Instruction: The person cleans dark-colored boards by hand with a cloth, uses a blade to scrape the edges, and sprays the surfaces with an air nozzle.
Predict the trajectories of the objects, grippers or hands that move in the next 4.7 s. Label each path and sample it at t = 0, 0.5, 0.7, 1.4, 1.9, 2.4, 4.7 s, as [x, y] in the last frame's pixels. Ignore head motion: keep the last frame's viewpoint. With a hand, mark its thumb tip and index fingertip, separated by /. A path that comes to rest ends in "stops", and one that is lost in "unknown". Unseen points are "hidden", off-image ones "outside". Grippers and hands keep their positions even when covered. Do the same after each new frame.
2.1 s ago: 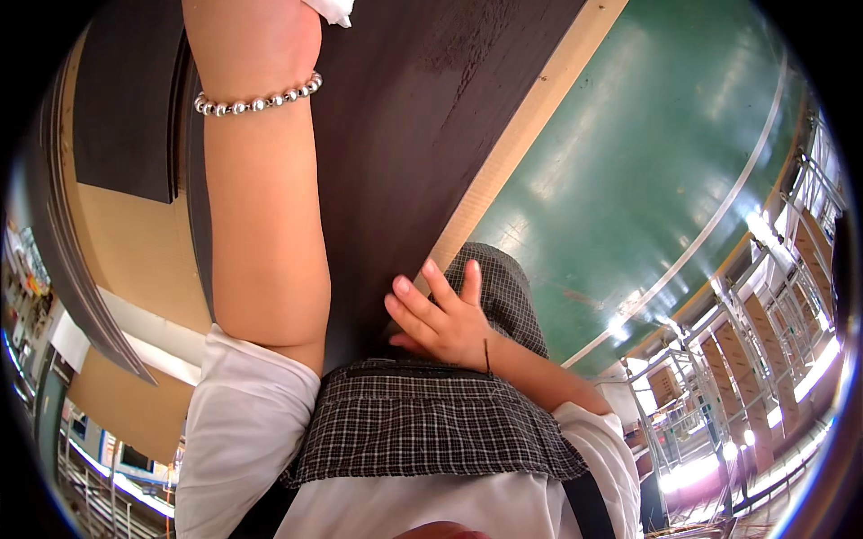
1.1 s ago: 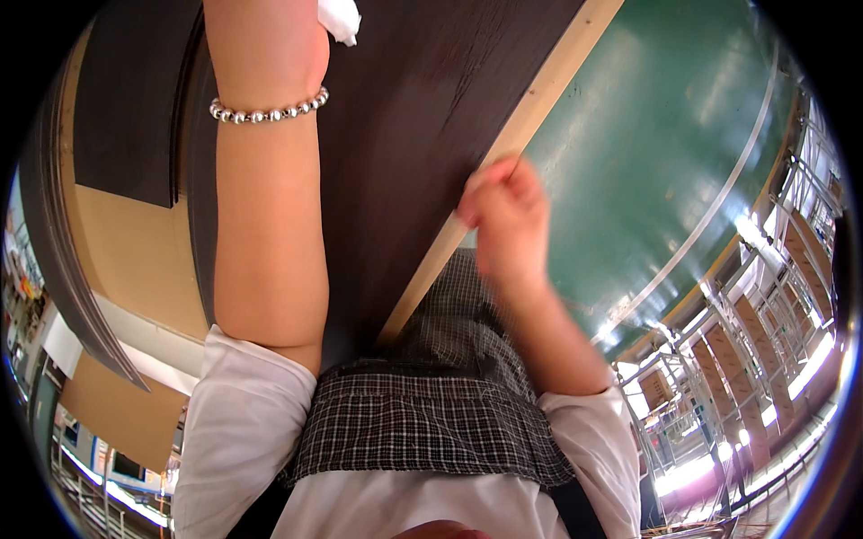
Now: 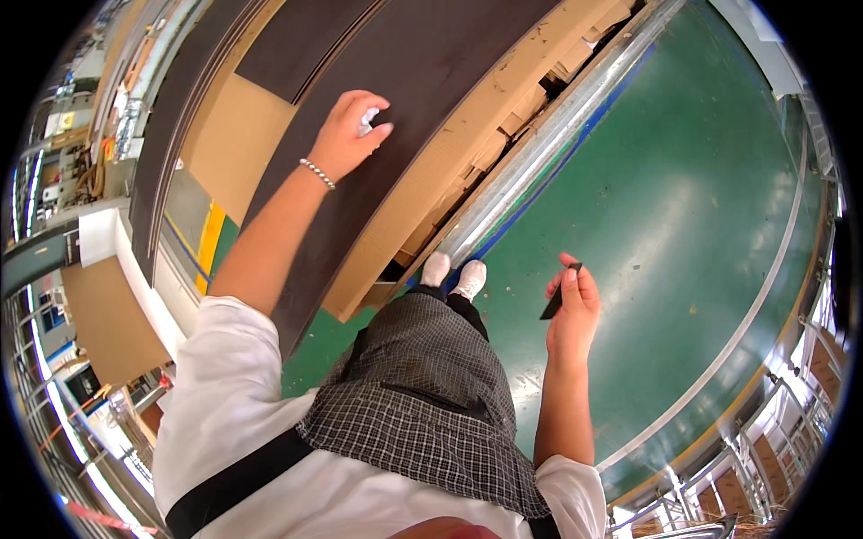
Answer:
white cloth: [367, 121] [446, 140] [386, 91] [366, 102] [362, 112] [360, 115] hidden
metal scraper blade: [560, 292] [487, 266] [446, 217] [433, 135] hidden hidden [327, 277]
left hand: [391, 133]/[391, 117] [427, 146]/[443, 144] [389, 89]/[399, 84] [361, 93]/[368, 88] stops
right hand: [570, 271]/[562, 258] [486, 275]/[489, 261] [440, 229]/[446, 217] [431, 142]/[429, 139] [371, 228]/[368, 215] [364, 238]/[362, 217] [343, 274]/[335, 265]

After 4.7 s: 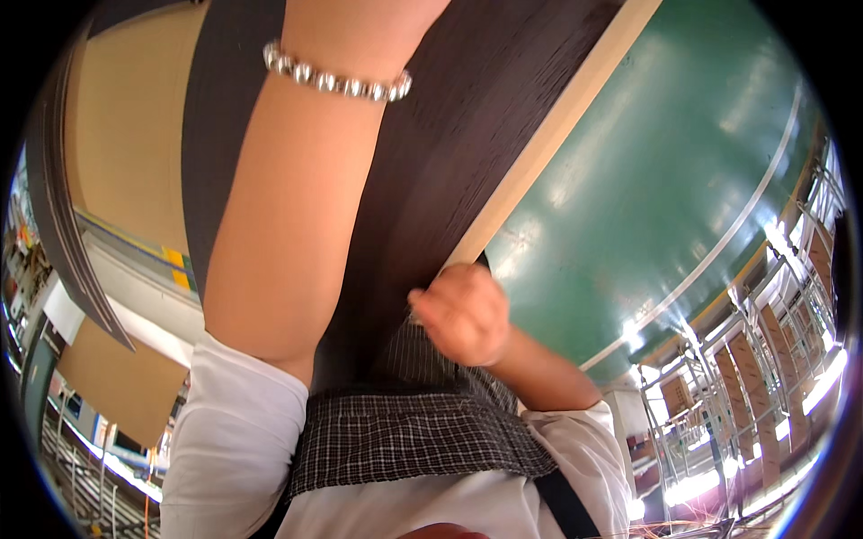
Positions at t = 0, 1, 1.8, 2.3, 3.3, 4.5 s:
metal scraper blade: [413, 310] [721, 4] outside outside hidden hidden
left hand: outside [685, 57]/[665, 20] unknown

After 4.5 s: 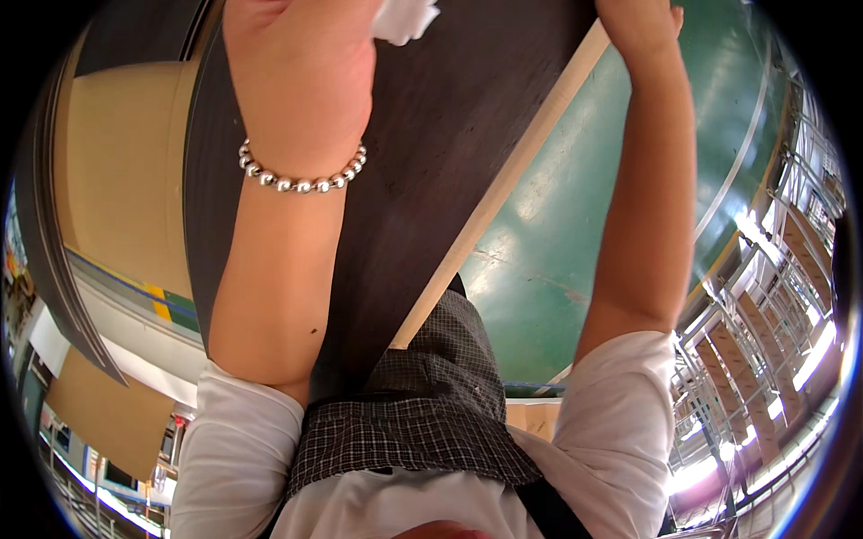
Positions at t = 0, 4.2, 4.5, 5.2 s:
right hand: outside [388, 138]/[440, 46] [333, 401]/[313, 387] [392, 263]/[398, 260]

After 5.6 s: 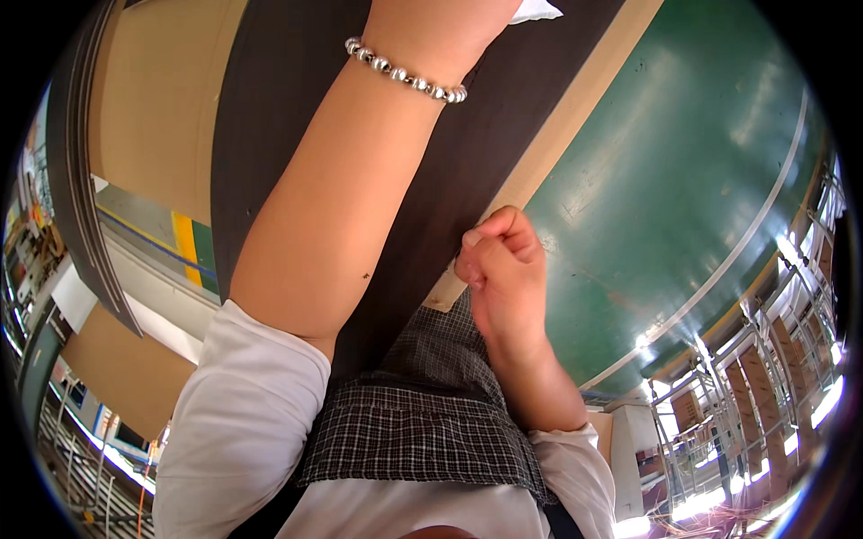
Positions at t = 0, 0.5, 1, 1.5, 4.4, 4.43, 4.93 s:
metal scraper blade: hidden outside [710, 114] [635, 309] [382, 371] [374, 378] [390, 348]
left hand: outside outside [672, 133]/[651, 102] [608, 158]/[623, 163] unknown
right hand: [482, 229]/[491, 226] [495, 229]/[501, 218] [722, 129]/[700, 97] [650, 310]/[654, 290] [394, 364]/[395, 367] [390, 372]/[390, 373] [404, 355]/[398, 352]

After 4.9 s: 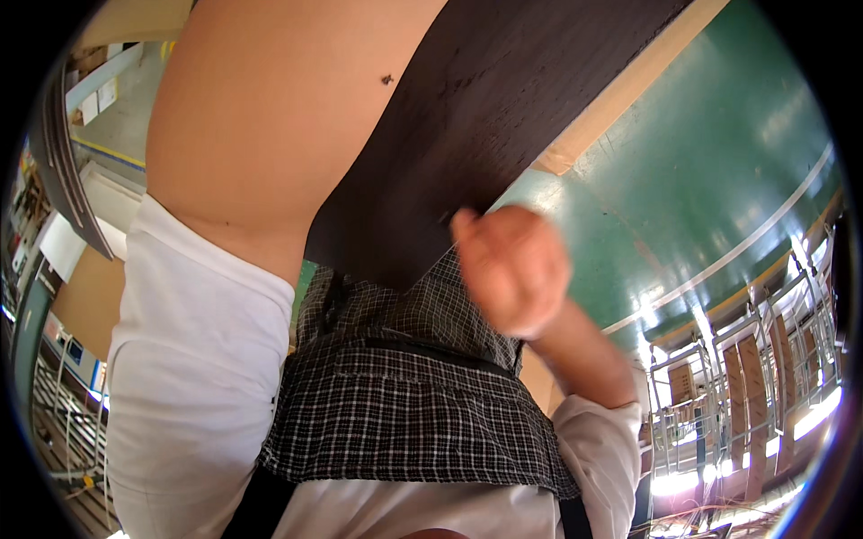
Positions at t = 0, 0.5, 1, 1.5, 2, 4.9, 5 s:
metal scraper blade: [448, 218] [422, 274] [403, 317] [416, 316] [471, 283] hidden hidden
right hand: [465, 234]/[465, 221] [525, 166]/[535, 159] [425, 297]/[428, 307] [439, 288]/[444, 302] [470, 286]/[474, 288] [504, 281]/[513, 283] [501, 281]/[512, 284]

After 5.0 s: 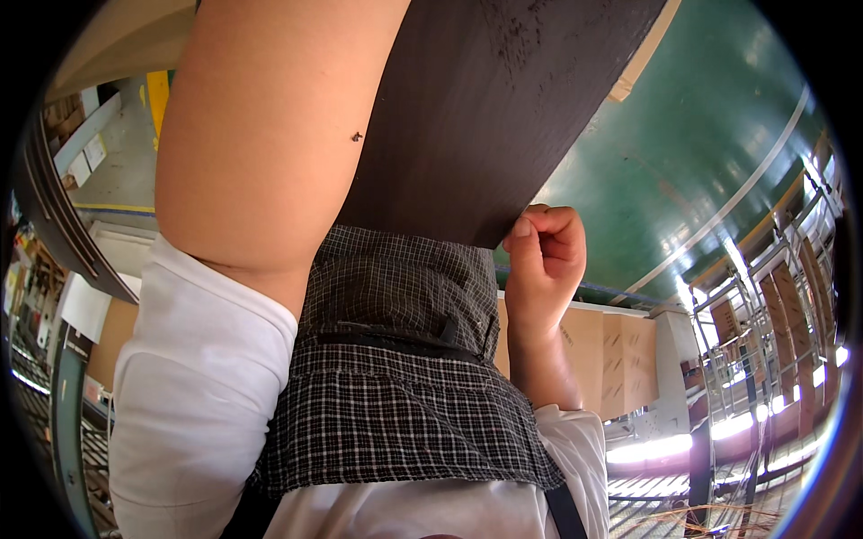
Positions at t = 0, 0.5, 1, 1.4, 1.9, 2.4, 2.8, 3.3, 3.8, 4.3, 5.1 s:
right hand: [514, 224]/[526, 224] [489, 242]/[502, 241] [499, 229]/[515, 227] [532, 143]/[537, 146] [486, 227]/[497, 224] [518, 165]/[530, 167] [471, 237]/[484, 239] [500, 197]/[513, 203] [559, 102]/[570, 117] [610, 53]/[613, 63] [653, 10]/[655, 13]

